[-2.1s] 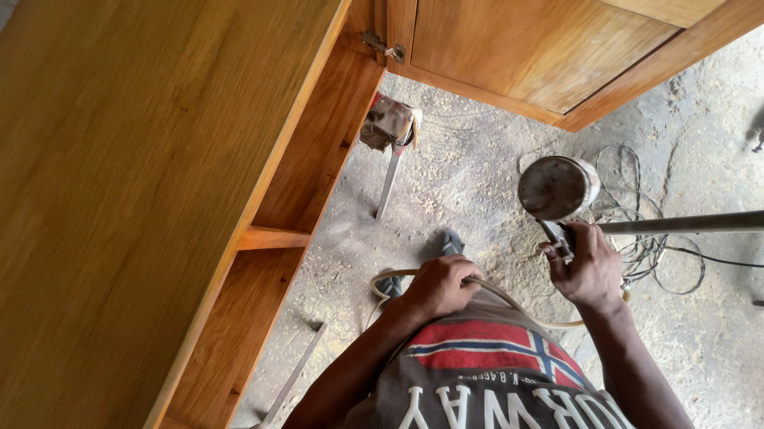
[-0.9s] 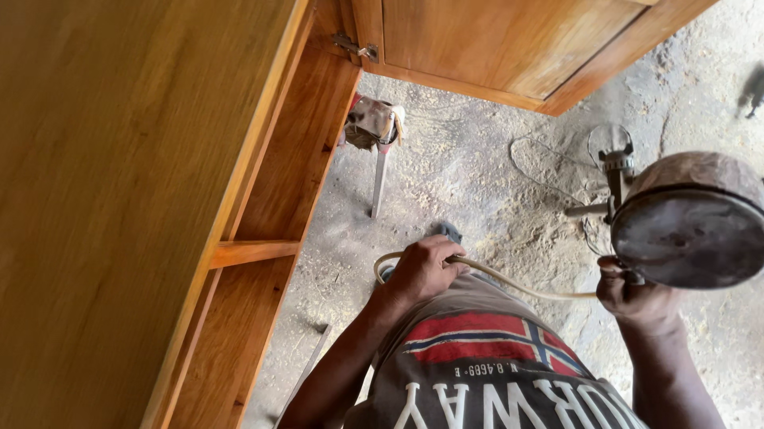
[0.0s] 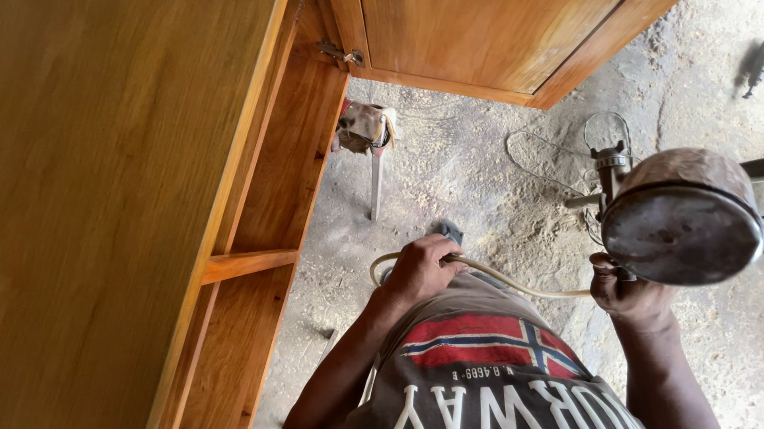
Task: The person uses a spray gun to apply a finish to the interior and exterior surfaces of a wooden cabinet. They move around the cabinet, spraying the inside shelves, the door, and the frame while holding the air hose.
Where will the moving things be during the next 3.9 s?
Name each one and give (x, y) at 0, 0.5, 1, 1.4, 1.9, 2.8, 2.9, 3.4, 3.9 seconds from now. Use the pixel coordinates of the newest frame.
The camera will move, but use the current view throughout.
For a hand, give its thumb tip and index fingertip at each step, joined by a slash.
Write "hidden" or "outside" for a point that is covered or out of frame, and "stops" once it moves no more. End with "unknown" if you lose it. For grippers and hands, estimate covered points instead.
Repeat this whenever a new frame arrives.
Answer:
metal spray gun with cup: (666, 222) (564, 194) (657, 203) (569, 182) (696, 201) (571, 187) (598, 191) (738, 217) (697, 191)
yellowish air hose: (482, 267) (487, 277) (487, 263) (489, 274) (489, 259) (489, 274) (489, 274) (477, 273) (430, 268)
left hand: (466, 269)/(459, 255) (475, 276)/(470, 261) (469, 262)/(465, 248) (478, 274)/(475, 259) (471, 257)/(467, 243) (475, 274)/(472, 257) (474, 274)/(470, 259) (461, 270)/(454, 251) (404, 262)/(394, 246)
right hand: (599, 256)/(632, 244) (556, 236)/(580, 224) (610, 247)/(645, 218) (558, 230)/(585, 217) (633, 238)/(657, 219) (556, 231)/(582, 221) (577, 233)/(601, 223) (659, 270)/(670, 244) (605, 247)/(605, 224)

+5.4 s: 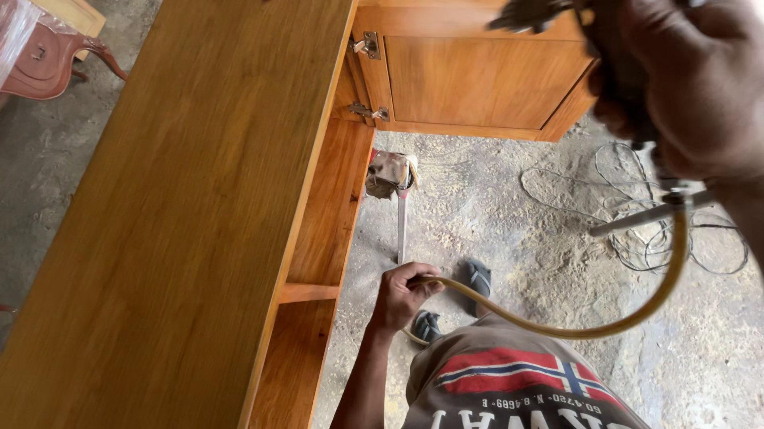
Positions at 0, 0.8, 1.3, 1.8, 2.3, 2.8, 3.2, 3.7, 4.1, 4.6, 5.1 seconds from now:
metal spray gun with cup: (609, 42) (469, 221) (611, 244) outside (743, 197) (713, 181) (651, 202) (494, 333) (440, 334) (401, 269) outside
yellowish air hose: (468, 293) (456, 324) (502, 324) (570, 299) (642, 269) (656, 289) outside (676, 350) (609, 284) (615, 286) (529, 362)
left hand: (442, 284)/(440, 276) (438, 321)/(431, 305) (483, 315)/(479, 298) (551, 300)/(544, 286) (629, 270)/(618, 262) (647, 293)/(627, 271) (652, 307)/(641, 279) (591, 380)/(590, 346) (550, 323)/(525, 337) (492, 335)/(477, 338) (553, 407)/(549, 393)
right hand: outside/(599, 42) (471, 260)/(484, 240) (580, 282)/(602, 271) (721, 275)/(733, 262) (738, 245)/(741, 223) (738, 235)/(738, 207) (680, 256)/(671, 230) (568, 338)/(543, 323) (509, 314)/(480, 315) (482, 283)/(454, 294) outside

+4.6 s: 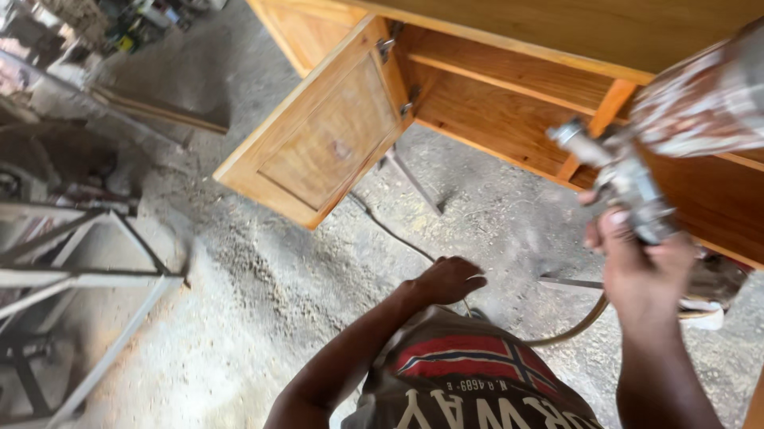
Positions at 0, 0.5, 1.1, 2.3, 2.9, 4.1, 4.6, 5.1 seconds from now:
metal spray gun with cup: (663, 131) (524, 42) (333, 19) (333, 126) (360, 219) (353, 175) (369, 210) (371, 190)
yellowish air hose: (556, 338) (453, 302) (348, 278) (367, 288) (399, 272) (387, 267) (404, 280) (384, 292)
left hand: (487, 282)/(482, 275) (416, 301)/(423, 307) (322, 298)/(325, 293) (348, 298)/(344, 298) (393, 279)/(386, 282) (382, 277)/(373, 275) (392, 286)/(384, 279) (371, 296)/(362, 286)
right hand: (610, 211)/(605, 188) (531, 72)/(520, 72) (333, 1)/(358, 26) (356, 187)/(355, 178) (385, 236)/(380, 211) (375, 208)/(362, 176) (395, 233)/(399, 218) (386, 225)/(393, 226)

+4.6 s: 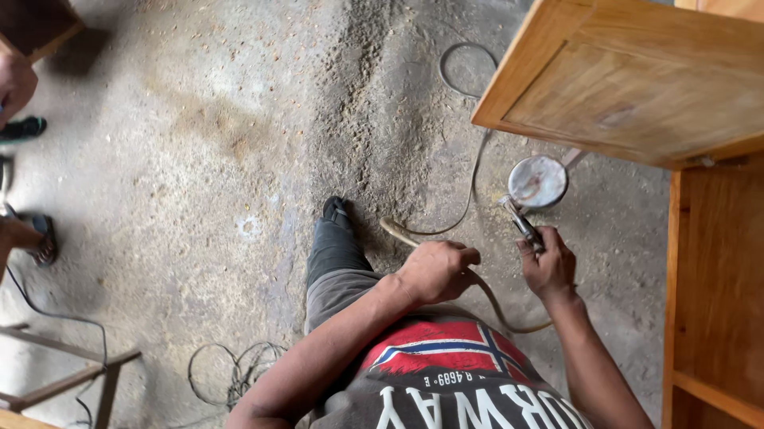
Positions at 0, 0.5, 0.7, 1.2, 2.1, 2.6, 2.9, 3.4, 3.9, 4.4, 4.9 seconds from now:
metal spray gun with cup: (534, 191) (560, 180) (603, 200) (704, 229) (560, 191) (658, 207) (702, 222) (621, 207) (492, 192) (456, 84) (416, 41)
yellowish air hose: (487, 291) (466, 282) (474, 291) (505, 305) (471, 293) (489, 291) (499, 289) (478, 277) (372, 199) (245, 99) (224, 90)
left hand: (473, 280)/(474, 265) (455, 270)/(458, 252) (463, 280)/(466, 262) (488, 295)/(487, 283) (459, 281)/(464, 265) (471, 282)/(474, 268) (480, 280)/(480, 268) (464, 265)/(471, 251) (361, 185)/(373, 176) (233, 72)/(248, 62) (211, 66)/(226, 53)
right hand: (522, 237)/(538, 228) (526, 221)/(523, 223) (560, 235)/(554, 239) (645, 246)/(634, 254) (525, 231)/(522, 233) (606, 230)/(598, 239) (645, 234)/(633, 244) (570, 231)/(567, 238) (450, 219)/(470, 216) (352, 95)/(386, 118) (363, 86)/(395, 101)

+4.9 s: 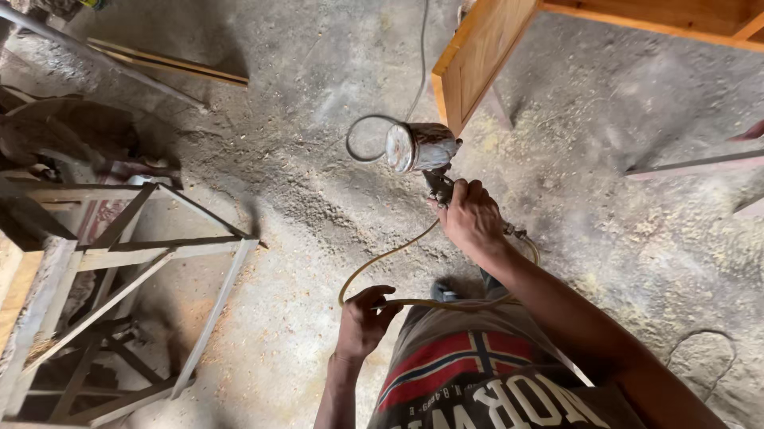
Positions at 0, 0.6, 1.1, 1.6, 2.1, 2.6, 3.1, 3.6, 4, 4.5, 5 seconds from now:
metal spray gun with cup: (427, 155) (447, 169) (555, 62) outside outside outside outside outside outside outside outside
yellowish air hose: (420, 303) (454, 298) (467, 265) (488, 214) (527, 154) (622, 127) (698, 86) (659, 114) (632, 141) (618, 163) (620, 161)
left hand: (400, 305)/(394, 291) (438, 299)/(429, 284) (454, 266)/(454, 254) (460, 211)/(461, 198) (500, 158)/(500, 147) (605, 136)/(587, 131) (677, 109)/(663, 104) (645, 124)/(629, 117) (620, 152)/(603, 145) (599, 170)/(579, 166) (604, 168)/(584, 164)
right hand: (441, 203)/(463, 183) (455, 207)/(475, 201) (564, 146)/(553, 154) (528, 2)/(555, 58) outside outside outside outside outside/(624, 1) (654, 50)/(623, 48) (659, 51)/(620, 53)

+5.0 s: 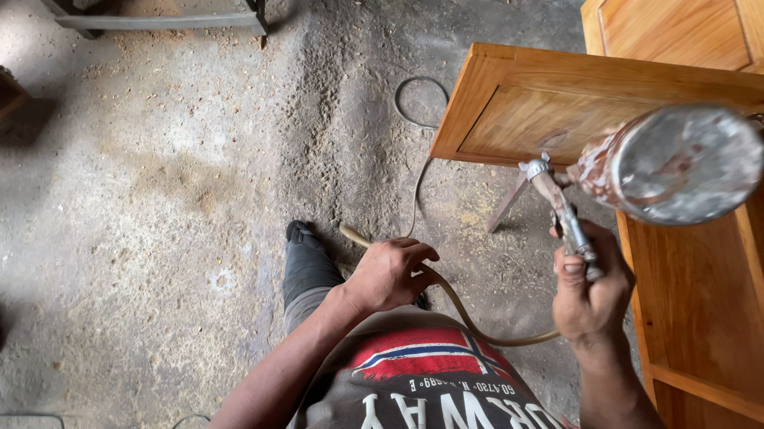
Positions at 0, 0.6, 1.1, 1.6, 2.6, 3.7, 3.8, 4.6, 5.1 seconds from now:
metal spray gun with cup: (633, 173) (686, 180) outside outside (638, 218) (645, 213) (609, 200) (686, 221) (555, 197)
yellowish air hose: (450, 292) (465, 296) (497, 299) (511, 313) (484, 312) (474, 307) (472, 309) (481, 306) (470, 305)
left hand: (436, 280)/(434, 260) (442, 280)/(445, 265) (476, 290)/(478, 277) (491, 303)/(492, 290) (469, 299)/(467, 288) (456, 297)/(460, 285) (455, 296)/(461, 281) (461, 296)/(466, 283) (458, 293)/(463, 275)
right hand: (571, 253)/(560, 227) (620, 238)/(601, 234) (745, 246)/(722, 249) (706, 249)/(697, 262) (594, 246)/(579, 252) (597, 238)/(586, 238) (563, 236)/(554, 238) (629, 235)/(619, 244) (525, 244)/(509, 243)

